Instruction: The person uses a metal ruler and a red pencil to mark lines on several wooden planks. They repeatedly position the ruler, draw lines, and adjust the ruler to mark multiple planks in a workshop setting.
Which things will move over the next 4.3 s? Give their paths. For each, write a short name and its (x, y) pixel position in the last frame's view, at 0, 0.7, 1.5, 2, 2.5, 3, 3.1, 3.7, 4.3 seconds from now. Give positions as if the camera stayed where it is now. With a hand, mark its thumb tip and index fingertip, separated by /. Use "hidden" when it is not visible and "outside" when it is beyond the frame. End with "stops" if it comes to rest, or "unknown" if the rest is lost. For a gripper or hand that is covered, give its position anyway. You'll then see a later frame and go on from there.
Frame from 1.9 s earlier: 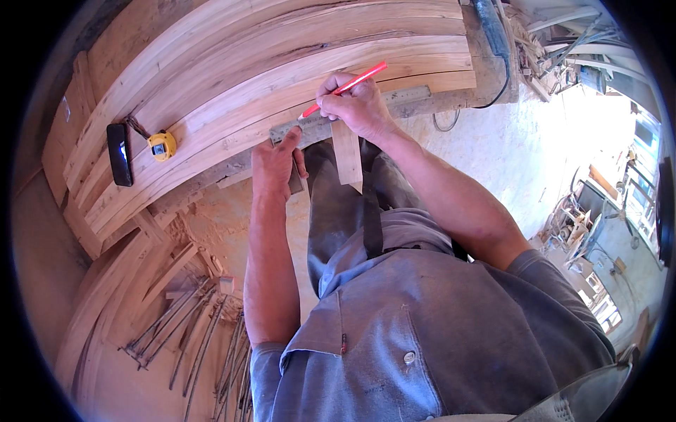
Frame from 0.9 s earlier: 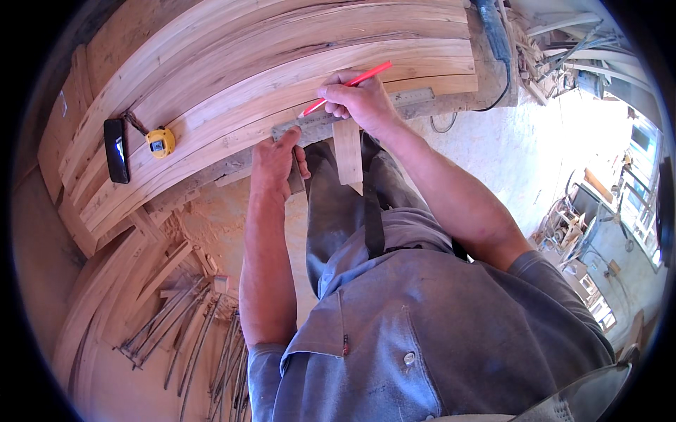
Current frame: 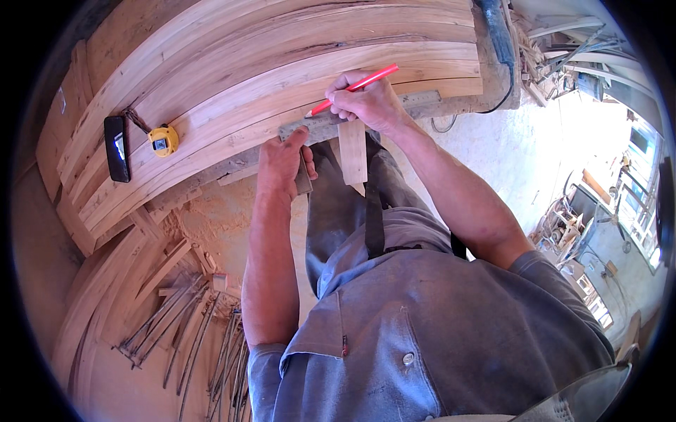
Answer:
red carpenter pencil: (352, 89) (354, 82) (353, 89) (352, 89) (351, 88) (395, 100) (408, 119) (424, 173) (437, 205)
L-shaped metal ruler (try square): (357, 110) (356, 110) (357, 111) (357, 110) (357, 110) (359, 109) (358, 108) (231, 165) (273, 79)
left hand: (304, 128)/(303, 136) (303, 129)/(305, 138) (305, 127)/(304, 136) (304, 126)/(304, 137) (305, 127)/(304, 137) (303, 126)/(303, 137) (302, 125)/(304, 137) (243, 147)/(257, 155) (284, 162)/(281, 147)
right hand: (332, 96)/(330, 100) (336, 87)/(334, 90) (331, 94)/(333, 98) (331, 94)/(332, 97) (330, 92)/(332, 96) (382, 96)/(377, 98) (396, 113)/(392, 115) (413, 170)/(409, 169) (431, 200)/(428, 199)

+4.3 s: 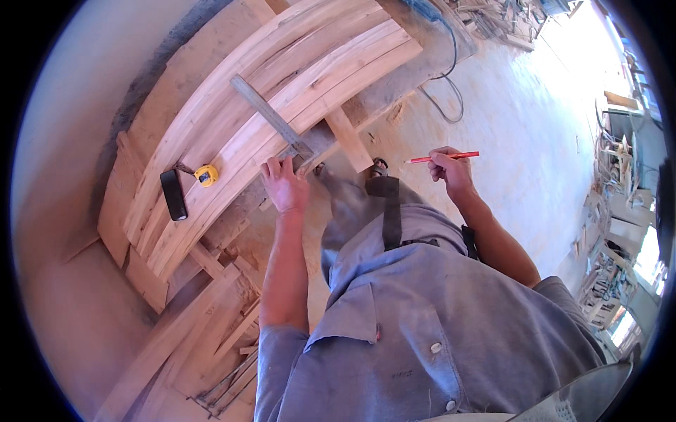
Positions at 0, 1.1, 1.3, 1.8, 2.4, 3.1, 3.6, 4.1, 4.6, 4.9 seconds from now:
red carpenter pencil: (441, 157) (338, 151) (332, 148) (318, 139) (309, 138) (331, 170) (319, 141) (349, 136) (345, 134) (340, 137)
L-shaped metal ruler (try square): (269, 114) (271, 105) (270, 104) (269, 103) (269, 103) (269, 102) (232, 138) (297, 136) (298, 141) (294, 145)
left hand: (301, 172)/(293, 159) (295, 162)/(290, 147) (295, 163)/(291, 148) (294, 164)/(290, 149) (293, 164)/(291, 149) (294, 163)/(289, 148) (247, 194)/(246, 192) (270, 197)/(270, 188) (259, 186)/(265, 183) (259, 180)/(262, 188)
right hand: (433, 155)/(431, 157) (331, 154)/(328, 149) (324, 147)/(322, 138) (310, 143)/(310, 131) (306, 140)/(304, 131) (326, 168)/(328, 165) (311, 139)/(312, 135) (337, 121)/(340, 135) (332, 114)/(327, 126) (327, 120)/(323, 130)

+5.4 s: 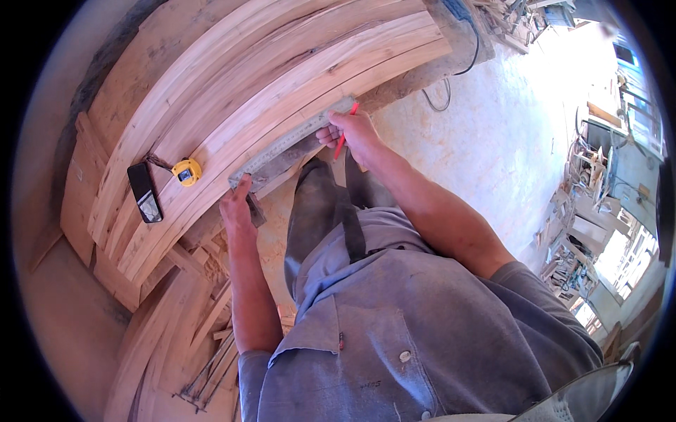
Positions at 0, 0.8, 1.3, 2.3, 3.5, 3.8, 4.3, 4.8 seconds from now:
red carpenter pencil: (345, 132) (345, 131) (353, 137) (322, 93) (318, 98) (317, 98) (316, 95) (325, 96)
right hand: (330, 112)/(323, 123) (329, 113)/(322, 124) (337, 116)/(328, 131) (305, 109)/(305, 109) (299, 116)/(300, 116) (298, 114)/(299, 115) (300, 110)/(299, 111) (300, 106)/(303, 111)

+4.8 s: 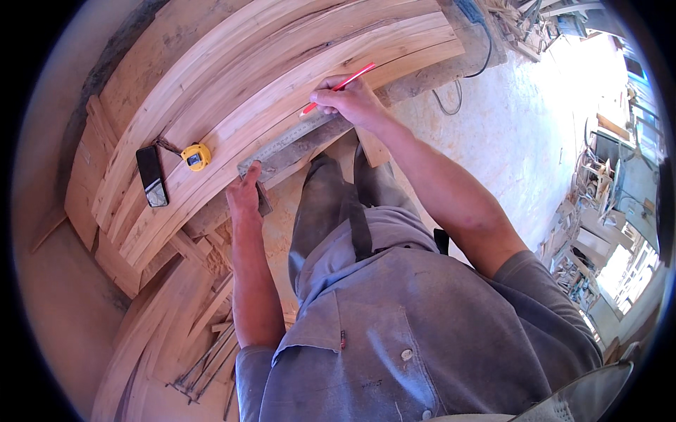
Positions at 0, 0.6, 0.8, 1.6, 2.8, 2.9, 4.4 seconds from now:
red carpenter pencil: (338, 89) (345, 82) (347, 81) (334, 91) (331, 91) (332, 90) (361, 119)
L-shaped metal ruler (try square): (299, 130) (299, 130) (300, 130) (299, 130) (299, 131) (299, 130) (283, 129)
left hand: (256, 162)/(254, 169) (255, 164)/(253, 173) (254, 164)/(252, 171) (252, 165)/(252, 176) (254, 165)/(253, 175) (254, 165)/(253, 176) (235, 161)/(247, 170)
right hand: (313, 97)/(316, 103) (321, 87)/(317, 93) (322, 87)/(320, 93) (312, 106)/(312, 108) (310, 106)/(311, 108) (311, 105)/(311, 106) (353, 111)/(347, 101)

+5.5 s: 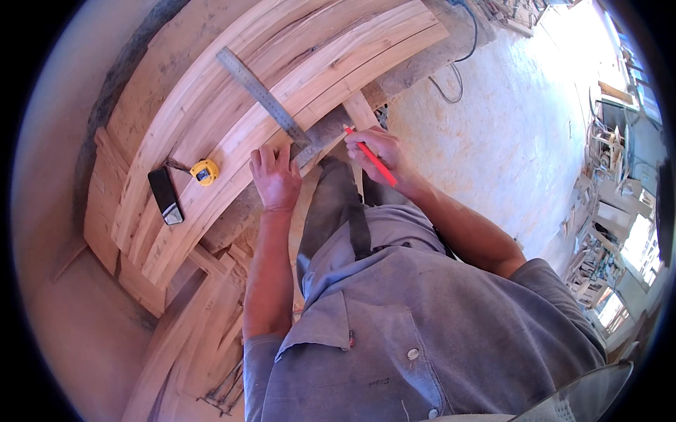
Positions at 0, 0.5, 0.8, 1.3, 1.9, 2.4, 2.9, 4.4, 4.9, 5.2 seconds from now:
red carpenter pencil: (370, 155) (345, 144) (332, 137) (327, 136) (337, 141) (330, 134) (359, 185) (339, 248) stops
L-shaped metal ruler (try square): (264, 97) (264, 97) (263, 95) (263, 95) (262, 95) (263, 94) (262, 102) (358, 313) (355, 317) (380, 330)
left hand: (293, 163)/(289, 146) (292, 164)/(289, 149) (292, 163)/(290, 147) (290, 164)/(290, 149) (290, 164)/(289, 151) (291, 164)/(290, 152) (289, 169)/(287, 154) (383, 315)/(379, 317) (374, 317)/(371, 319) (380, 325)/(380, 327)
right hand: (355, 152)/(351, 143) (327, 139)/(322, 130) (315, 136)/(314, 126) (306, 135)/(303, 125) (310, 136)/(309, 130) (308, 135)/(306, 132) (353, 189)/(344, 186) (362, 202)/(362, 202) (356, 245)/(355, 241) (346, 245)/(346, 240)

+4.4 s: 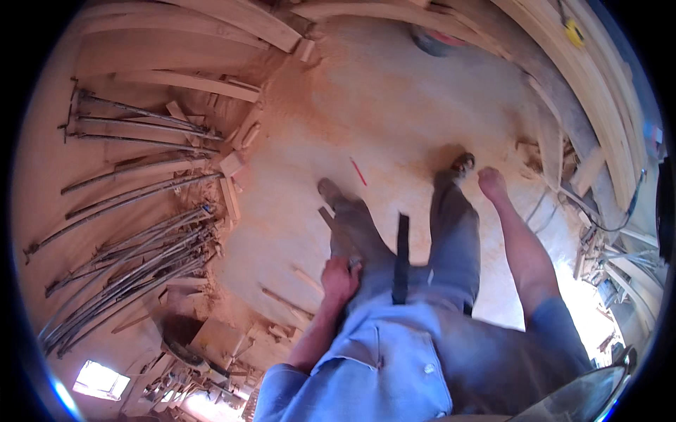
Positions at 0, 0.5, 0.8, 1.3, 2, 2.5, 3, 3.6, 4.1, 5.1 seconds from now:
red carpenter pencil: (358, 171) (358, 171) (357, 168) (360, 175) (471, 230) (573, 207) (605, 189) (610, 175) (613, 168) (621, 166)
L-shaped metal ruler (try square): (337, 232) (299, 229) (304, 272) (284, 236) (355, 221) (583, 85) (596, 89) (599, 94) stops
left hand: (358, 267)/(348, 263) (320, 254)/(312, 252) (313, 269)/(305, 268) (314, 253)/(306, 256) (361, 246)/(344, 233) (557, 160)/(570, 146) (575, 118)/(585, 115) stops
right hand: (482, 180)/(477, 179) (384, 189)/(386, 186) (364, 178)/(368, 175) (364, 183)/(365, 181) (464, 229)/(462, 222) (566, 198)/(564, 201) (601, 180)/(596, 181) (608, 165)/(606, 164) (611, 159)/(608, 155) (616, 156)/(619, 154)

